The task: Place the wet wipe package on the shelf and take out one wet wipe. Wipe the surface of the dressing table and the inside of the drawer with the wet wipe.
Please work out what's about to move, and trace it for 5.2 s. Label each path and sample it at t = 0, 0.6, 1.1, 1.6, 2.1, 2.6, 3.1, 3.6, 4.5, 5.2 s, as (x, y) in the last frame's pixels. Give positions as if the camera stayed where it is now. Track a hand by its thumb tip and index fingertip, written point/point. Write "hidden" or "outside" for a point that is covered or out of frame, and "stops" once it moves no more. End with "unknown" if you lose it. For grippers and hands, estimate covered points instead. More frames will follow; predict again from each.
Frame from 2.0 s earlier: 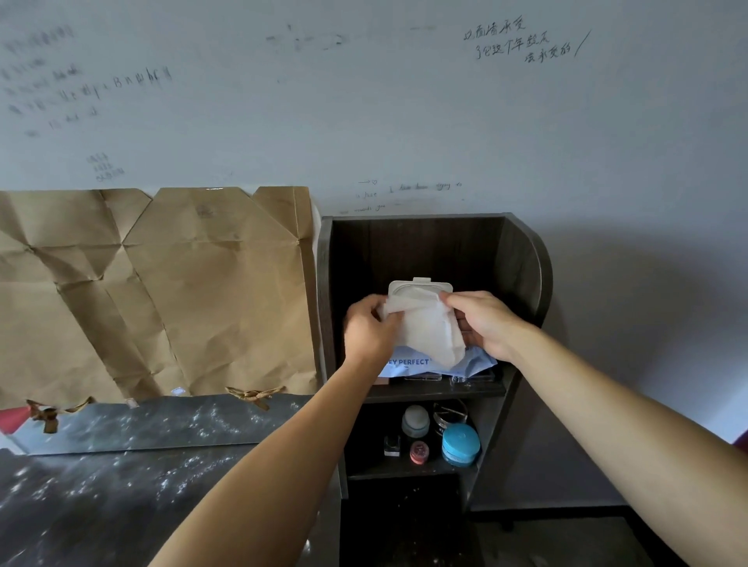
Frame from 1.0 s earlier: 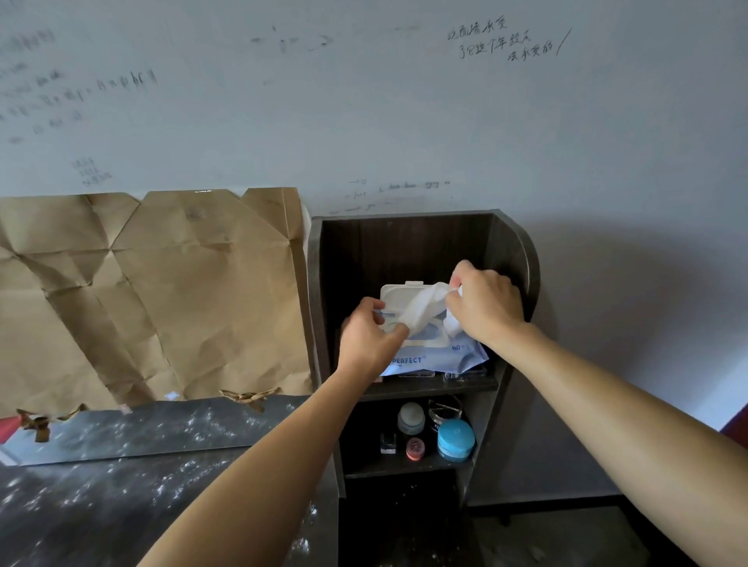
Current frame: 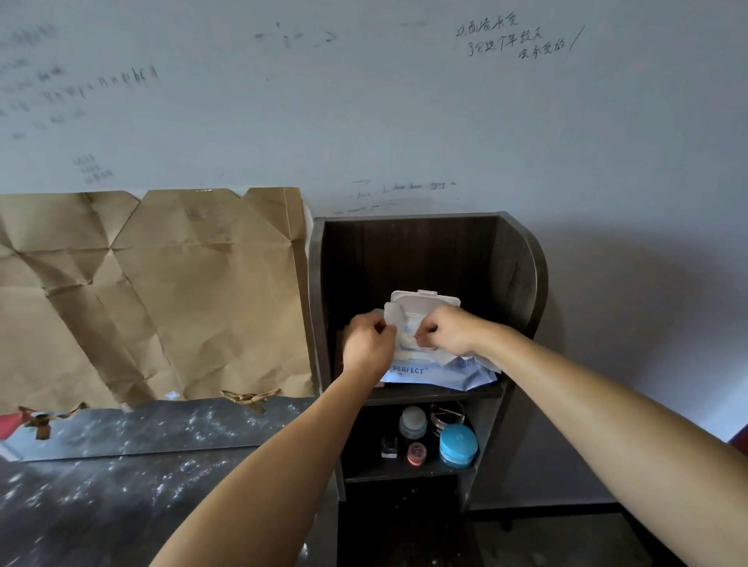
pale blue wet wipe package: (430, 357) (432, 351) (427, 347) (422, 348) (415, 339) (420, 346) (420, 346) hidden hidden hidden
white wet wipe: (450, 357) (455, 347) (473, 374) (492, 434) (479, 408) (411, 460) outside outside outside outside
left hand: (389, 327)/(395, 333) (388, 312)/(395, 323) (419, 351)/(427, 339) (406, 360)/(405, 342) (396, 360)/(410, 339) (364, 450)/(369, 492) outside outside outside outside
right hand: (415, 341)/(413, 347) (431, 340)/(433, 345) (486, 329)/(477, 315) (454, 382)/(437, 349) (451, 365)/(435, 333) (406, 401)/(401, 422) outside outside outside outside

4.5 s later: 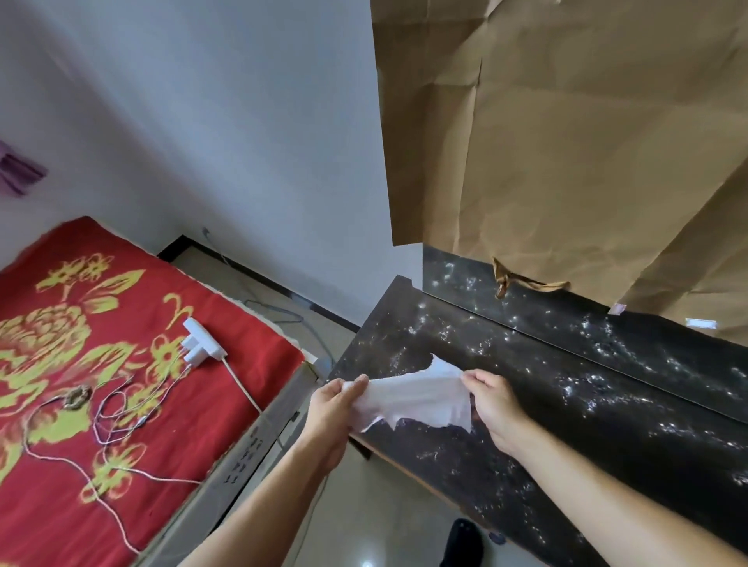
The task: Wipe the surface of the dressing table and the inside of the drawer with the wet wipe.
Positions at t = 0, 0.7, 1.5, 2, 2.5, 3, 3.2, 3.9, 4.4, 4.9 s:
white wet wipe: (411, 399) (388, 311) (370, 339) (390, 281) (388, 284) (400, 305) (401, 318) (363, 340) (396, 331) (352, 360)
left hand: (366, 380)/(358, 396) (351, 290)/(346, 298) (326, 339)/(325, 349) (326, 373)/(323, 387) (326, 377)/(325, 390) (328, 375)/(329, 387) (328, 375)/(328, 387) (327, 378)/(326, 393) (337, 343)/(334, 353) (390, 299)/(380, 301)
right hand: (462, 377)/(452, 386) (434, 292)/(427, 311) (374, 343)/(376, 330) (392, 291)/(394, 286) (396, 300)/(392, 288) (413, 322)/(404, 313) (416, 330)/(410, 323) (372, 346)/(365, 341) (404, 336)/(400, 330) (359, 372)/(349, 363)

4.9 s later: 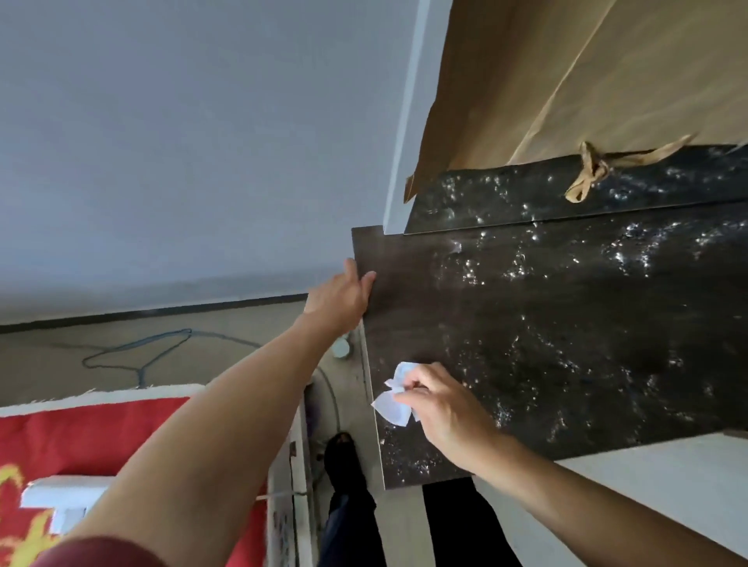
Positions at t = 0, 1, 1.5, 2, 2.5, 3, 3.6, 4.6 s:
white wet wipe: (397, 395) (376, 367) (453, 448) (565, 439) (486, 242) (472, 256) (448, 244) (487, 366)
left hand: (371, 271)/(354, 280) (371, 270)/(348, 276) (373, 286)/(356, 302) (367, 303)/(361, 318) (366, 305)/(364, 320) (367, 303)/(359, 314) (367, 303)/(365, 324) (374, 350)/(373, 361)
right hand: (420, 404)/(398, 402) (405, 377)/(378, 368) (477, 473)/(459, 469) (574, 470)/(561, 435) (506, 243)/(498, 225) (485, 255)/(473, 253) (461, 241)/(449, 239) (495, 356)/(477, 359)

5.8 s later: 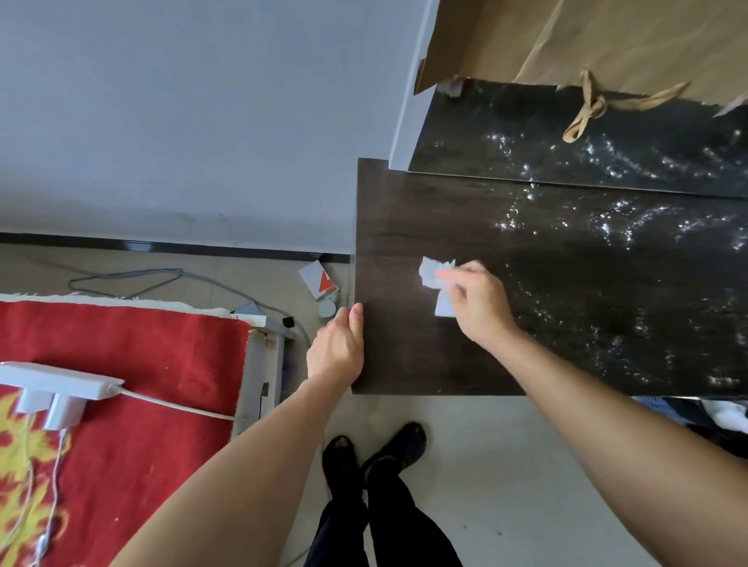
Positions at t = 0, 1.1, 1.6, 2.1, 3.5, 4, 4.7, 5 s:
white wet wipe: (438, 283) (539, 190) (502, 278) (452, 245) (556, 202) (562, 209) (500, 243) (508, 366)
left hand: (354, 303)/(357, 328) (415, 309)/(398, 279) stops
right hand: (456, 286)/(439, 280) (551, 191)/(551, 191) (507, 268)/(494, 275) (461, 242)/(448, 247) (572, 200)/(563, 196) (580, 207)/(566, 199) (523, 257)/(507, 246) (523, 352)/(502, 351)

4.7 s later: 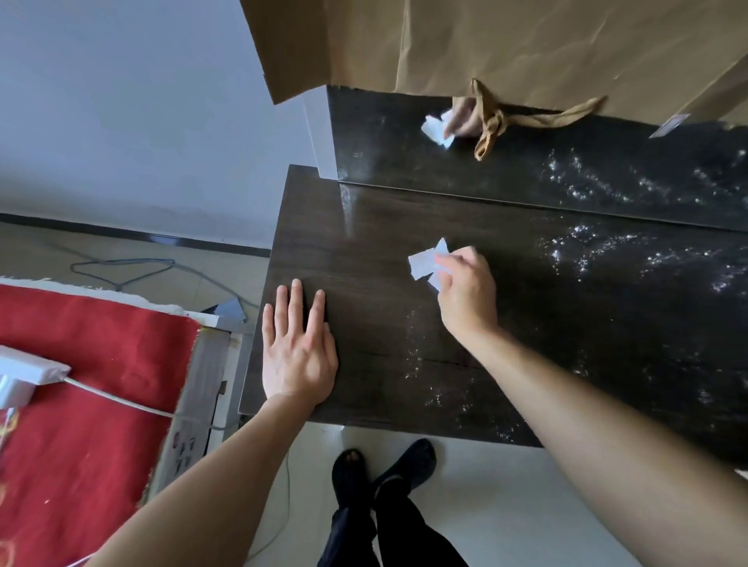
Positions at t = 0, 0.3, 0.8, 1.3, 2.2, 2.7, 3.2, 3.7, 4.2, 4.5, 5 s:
white wet wipe: (429, 264) (410, 401) (409, 427) (460, 365) (523, 423) (598, 218) (557, 230) (535, 239) (542, 296) (510, 351) (484, 366)
left hand: (321, 326)/(314, 294) (321, 326)/(313, 294) (319, 327)/(312, 296) (353, 357)/(345, 325) (358, 361)/(349, 329) (418, 361)/(400, 330) stops
right hand: (451, 281)/(437, 267) (428, 387)/(407, 384) (444, 429)/(415, 415) (477, 377)/(473, 384) (548, 437)/(538, 425) (611, 225)/(605, 214) (576, 244)/(564, 242) (561, 241)/(541, 236) (572, 300)/(548, 295) (538, 363)/(512, 350) (512, 373)/(486, 359)

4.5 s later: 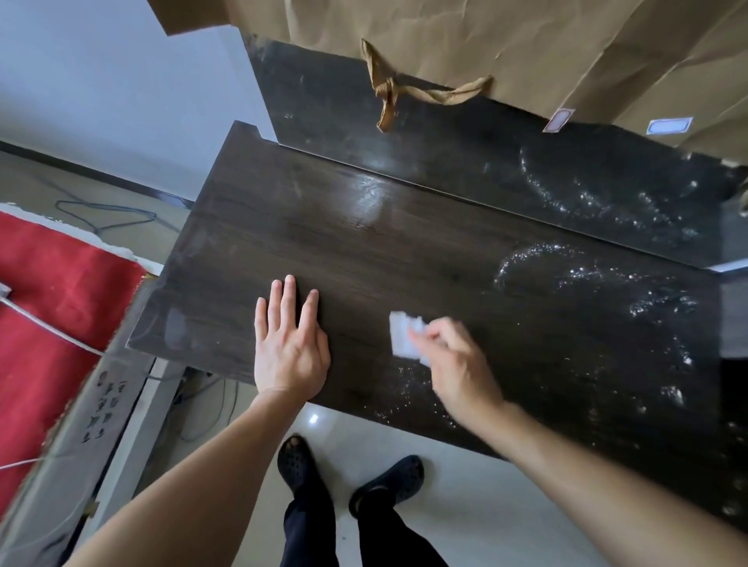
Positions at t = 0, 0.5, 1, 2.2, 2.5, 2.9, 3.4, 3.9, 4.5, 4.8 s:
white wet wipe: (408, 336) (379, 345) (457, 344) (365, 430) (368, 402) (486, 403) (580, 239) (524, 237) (583, 245) (502, 392)
left hand: (314, 326)/(307, 295) (312, 325)/(307, 294) (311, 324)/(307, 293) (308, 323)/(308, 297) (308, 322)/(308, 297) (342, 341)/(338, 310) (389, 349)/(378, 319) stops
right hand: (432, 351)/(410, 335) (405, 356)/(383, 339) (485, 363)/(473, 355) (395, 459)/(367, 434) (393, 422)/(363, 392) (518, 420)/(501, 407) (584, 250)/(581, 240) (543, 250)/(532, 234) (612, 264)/(595, 246) (526, 377)/(510, 380)

